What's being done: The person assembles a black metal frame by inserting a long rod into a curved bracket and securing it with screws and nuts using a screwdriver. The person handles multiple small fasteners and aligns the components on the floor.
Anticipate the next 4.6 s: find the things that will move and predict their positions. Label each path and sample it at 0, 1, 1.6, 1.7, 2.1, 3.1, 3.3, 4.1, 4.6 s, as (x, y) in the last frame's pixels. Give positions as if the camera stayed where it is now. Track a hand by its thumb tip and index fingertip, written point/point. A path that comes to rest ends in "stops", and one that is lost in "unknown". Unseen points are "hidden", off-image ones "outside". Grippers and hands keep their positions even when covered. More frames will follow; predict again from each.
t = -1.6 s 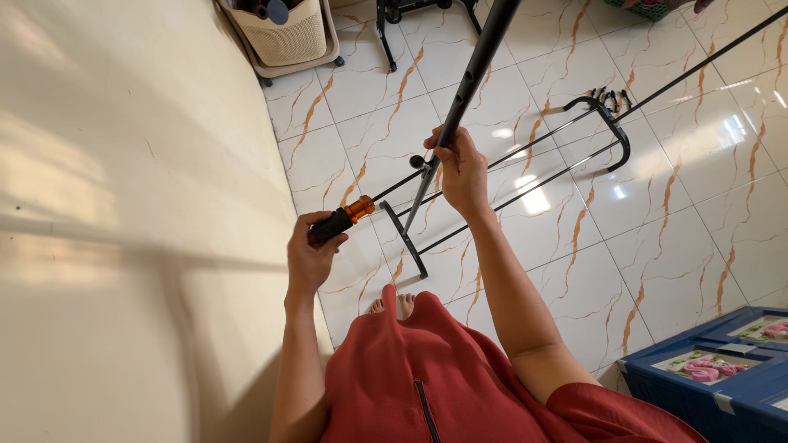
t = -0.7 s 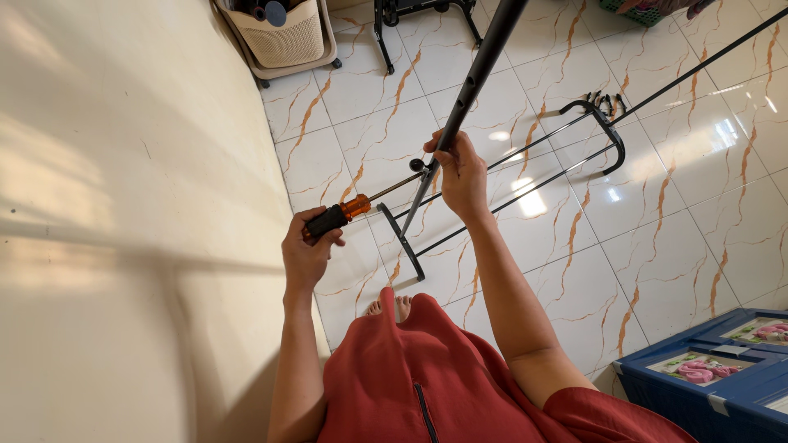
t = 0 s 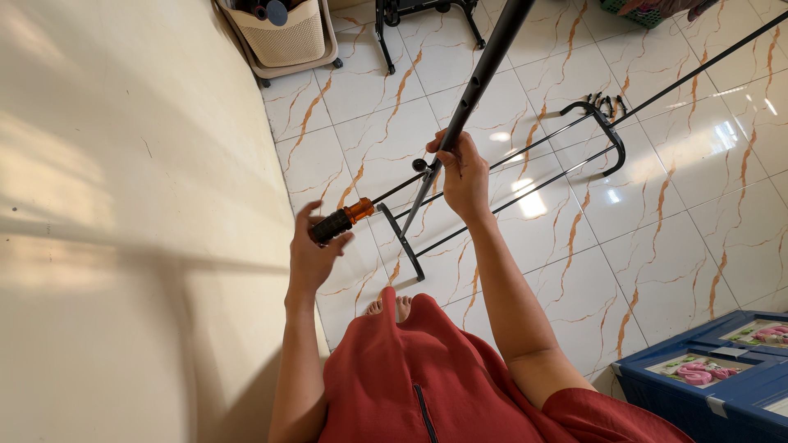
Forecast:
left hand: (348, 237)/(322, 210) (338, 216)/(329, 217) (326, 214)/(331, 205) (354, 232)/(333, 207) (338, 219)/(334, 221) (334, 218)/(332, 225) (333, 218)/(327, 211) (350, 235)/(324, 218) (350, 232)/(324, 219)

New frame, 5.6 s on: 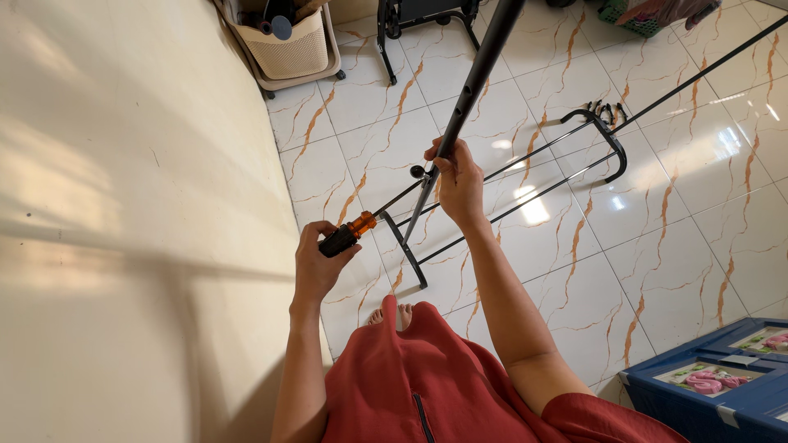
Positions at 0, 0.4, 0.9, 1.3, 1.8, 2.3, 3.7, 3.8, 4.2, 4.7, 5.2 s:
left hand: (358, 244)/(334, 229) (349, 235)/(347, 237) (343, 232)/(336, 232) (344, 238)/(325, 223) (350, 242)/(333, 228) (330, 218)/(332, 226) (349, 240)/(318, 215) (346, 235)/(325, 220) (346, 241)/(324, 220) (331, 228)/(332, 224) (331, 223)/(331, 231)

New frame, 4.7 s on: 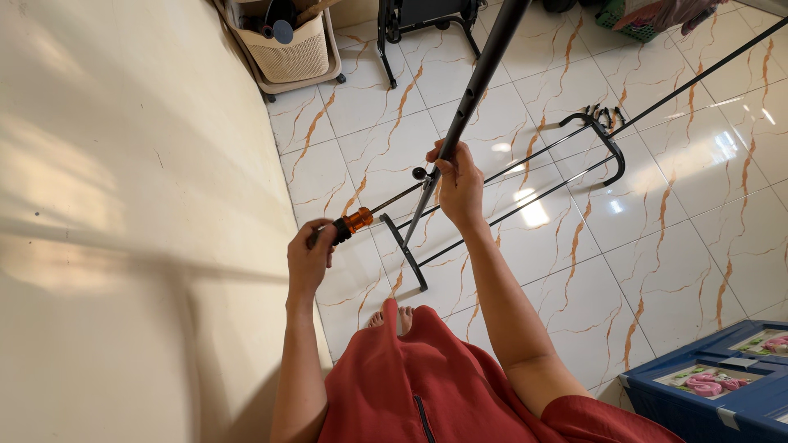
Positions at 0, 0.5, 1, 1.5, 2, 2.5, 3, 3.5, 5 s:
screwdriver with orange and black handle: (359, 219) (358, 218) (358, 219) (358, 219) (359, 219) (360, 220) (363, 228) (364, 233) (450, 176)
left hand: (333, 228)/(333, 225) (333, 223)/(332, 232) (326, 219)/(333, 233) (336, 227)/(333, 229) (336, 228)/(333, 235) (345, 240)/(332, 232) (357, 246)/(341, 233) (343, 240)/(351, 258) (425, 176)/(420, 175)
right hand: (440, 156)/(438, 146) (441, 156)/(438, 146) (441, 156)/(438, 146) (440, 155)/(437, 146) (441, 154)/(438, 145) (441, 153)/(437, 146) (440, 154)/(437, 145) (433, 160)/(429, 149) (432, 168)/(427, 158)

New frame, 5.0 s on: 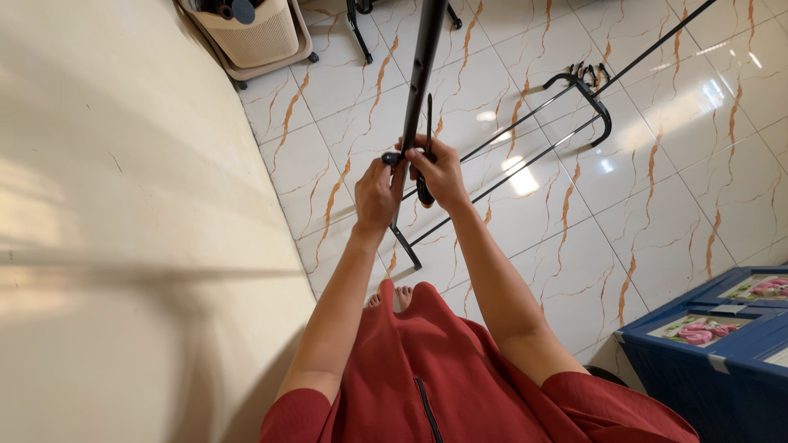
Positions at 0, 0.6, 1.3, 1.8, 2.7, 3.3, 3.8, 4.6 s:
screwdriver with orange and black handle: (427, 158) (425, 157) (423, 155) (421, 154) (511, 246) (730, 243) outside outside
black plastic hook: (392, 159) (387, 159) (388, 158) (388, 153) (466, 228) (732, 185) outside outside
left hand: (402, 161)/(397, 160) (399, 161)/(396, 162) (399, 164)/(392, 163) (396, 163)/(391, 158) (467, 234)/(467, 233) (712, 203)/(707, 198) outside outside
right hand: (408, 151)/(402, 141) (407, 154)/(402, 146) (406, 153)/(401, 145) (403, 153)/(399, 144) (503, 222)/(495, 219) (726, 222)/(714, 218) outside outside

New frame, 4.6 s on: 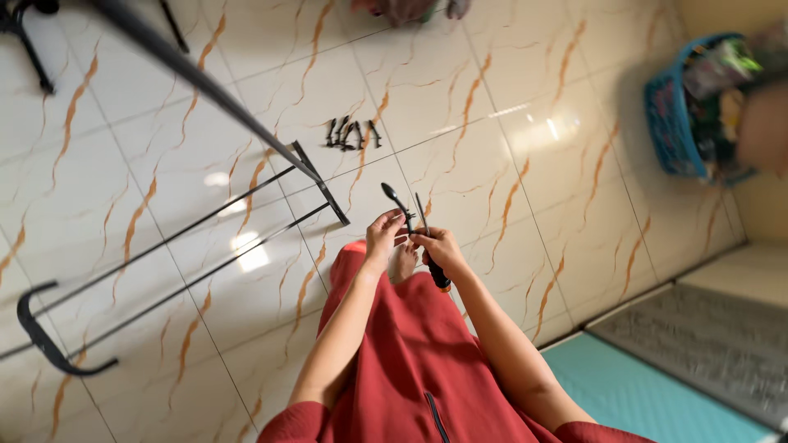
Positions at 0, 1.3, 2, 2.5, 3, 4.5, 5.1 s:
screwdriver with orange and black handle: (430, 246) (405, 160) (422, 163) (422, 129) (397, 102) (271, 237) (451, 126)
black plastic hook: (399, 206) (392, 134) (403, 138) (403, 138) (403, 138) hidden hidden
black metal rack base with upright poles: (185, 258) (185, 258) (185, 258) (185, 258) (185, 258) outside (243, 318)
left hand: (401, 217)/(402, 213) (370, 180)/(369, 177) (379, 175)/(373, 168) (400, 185)/(401, 169) (228, 345)/(233, 274) unknown
right hand: (414, 235)/(411, 236) (397, 151)/(397, 154) (415, 164)/(410, 159) (407, 137)/(403, 136) (356, 130)/(341, 115) (246, 278)/(244, 269) (394, 155)/(372, 121)

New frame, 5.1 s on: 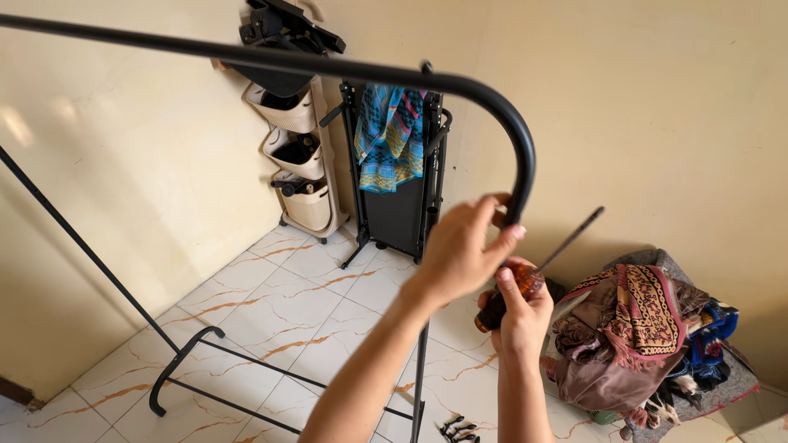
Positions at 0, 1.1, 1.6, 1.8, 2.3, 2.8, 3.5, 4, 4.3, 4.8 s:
screwdriver with orange and black handle: (529, 279) hidden (201, 97) (149, 73) (59, 57) (24, 36) (21, 64) (25, 51) (36, 74) (54, 113)
black U-shaped top rail: (320, 65) (301, 82) (253, 58) (222, 49) (132, 41) (78, 48) (95, 57) (107, 50) (116, 68) (132, 100)
black metal rack base with upright poles: (289, 396) (289, 396) (289, 396) (289, 396) (289, 396) (289, 396) outside (2, 243) (6, 239) (19, 244)
left hand: (521, 229)/(510, 206) (202, 59)/(209, 57) (174, 43)/(183, 37) (135, 40)/(146, 38) (45, 33)/(59, 29) outside/(32, 71) (59, 114)/(75, 123) (72, 133)/(91, 139) (64, 138)/(80, 142) (81, 136)/(96, 142)
right hand: (505, 270)/(506, 261) (539, 243)/(551, 238) (194, 93)/(184, 65) (147, 68)/(132, 55) (57, 54)/(37, 39) (18, 27)/(20, 38) (5, 58)/(23, 48) (18, 50)/(24, 35) (18, 40)/(25, 28) (35, 51)/(41, 49)

